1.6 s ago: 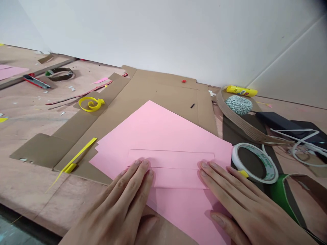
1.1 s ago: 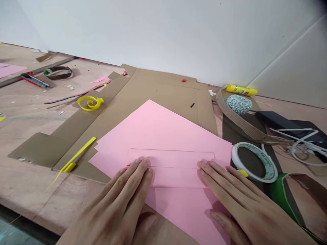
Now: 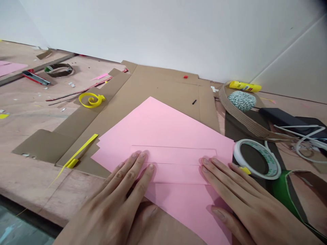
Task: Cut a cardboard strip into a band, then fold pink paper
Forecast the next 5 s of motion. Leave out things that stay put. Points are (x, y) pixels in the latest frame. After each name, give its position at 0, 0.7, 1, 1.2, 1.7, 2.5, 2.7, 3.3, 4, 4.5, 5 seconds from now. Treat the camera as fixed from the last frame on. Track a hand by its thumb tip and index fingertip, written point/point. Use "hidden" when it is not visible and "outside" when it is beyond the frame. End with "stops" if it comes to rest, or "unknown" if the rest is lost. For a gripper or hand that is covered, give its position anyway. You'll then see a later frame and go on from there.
left hand: (144, 213)/(150, 172) (150, 212)/(151, 168) (147, 213)/(149, 170) (140, 213)/(152, 177) (150, 214)/(151, 166) (139, 202)/(149, 175) unknown
right hand: (221, 201)/(203, 171) (218, 201)/(201, 171) (218, 201)/(198, 171) (221, 201)/(198, 169) (218, 198)/(202, 164) (155, 235)/(149, 170) (184, 230)/(176, 166) (203, 220)/(194, 171) (205, 217)/(199, 175) (205, 218)/(194, 172) (210, 213)/(196, 169)

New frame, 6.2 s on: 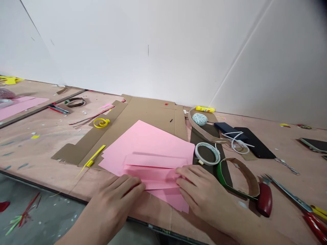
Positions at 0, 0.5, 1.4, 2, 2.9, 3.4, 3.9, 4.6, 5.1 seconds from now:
folded pink paper sheet: (155, 171) (156, 173) (157, 172) (165, 177) (197, 189) (198, 194) outside outside outside
left hand: (130, 192)/(146, 192) (142, 181)/(150, 177) (138, 187)/(149, 186) (154, 171)/(154, 160) (179, 212)/(170, 232) (164, 190)/(157, 217) (165, 216)/(162, 236) (181, 214)/(184, 235) (183, 216)/(183, 237)
right hand: (182, 186)/(176, 187) (176, 185)/(165, 173) (175, 178)/(166, 167) (163, 188)/(159, 177) (213, 158)/(209, 157) (229, 182)/(221, 174) unknown

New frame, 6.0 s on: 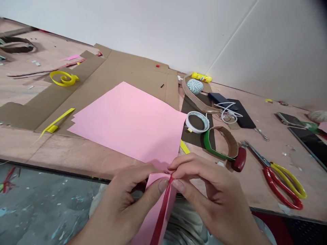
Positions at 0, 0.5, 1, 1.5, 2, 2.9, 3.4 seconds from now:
folded pink paper sheet: (157, 214) (155, 214) (156, 215) (162, 214) (163, 214) (160, 188) (168, 184)
left hand: (173, 177)/(179, 177) (169, 176)/(162, 198) (174, 184)/(179, 179) (173, 184)/(175, 188) (176, 185)/(173, 198) (169, 164)/(156, 181) (164, 151)/(154, 132)
right hand: (177, 178)/(173, 184) (171, 173)/(170, 183) (170, 174)/(169, 181) (167, 179)/(170, 182) (167, 175)/(172, 182) (172, 182)/(188, 145) (188, 167)/(183, 143)

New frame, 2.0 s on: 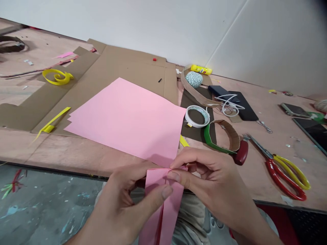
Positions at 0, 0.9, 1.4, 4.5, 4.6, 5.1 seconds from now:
folded pink paper sheet: (161, 211) (157, 185) (166, 180) (156, 154) (157, 154) (158, 143)
short yellow strip with thin tail: (51, 125) (51, 125) (51, 125) (159, 183) (155, 170) (158, 162)
left hand: (174, 181)/(172, 195) (166, 160)/(153, 178) (160, 147)/(151, 128) (140, 189)/(159, 190) (137, 179)/(149, 176) (136, 173)/(151, 167)
right hand: (166, 171)/(170, 179) (169, 178)/(186, 140) (186, 162)/(181, 139) (183, 130)/(181, 127) (186, 134)/(188, 118) (196, 168)/(187, 164)

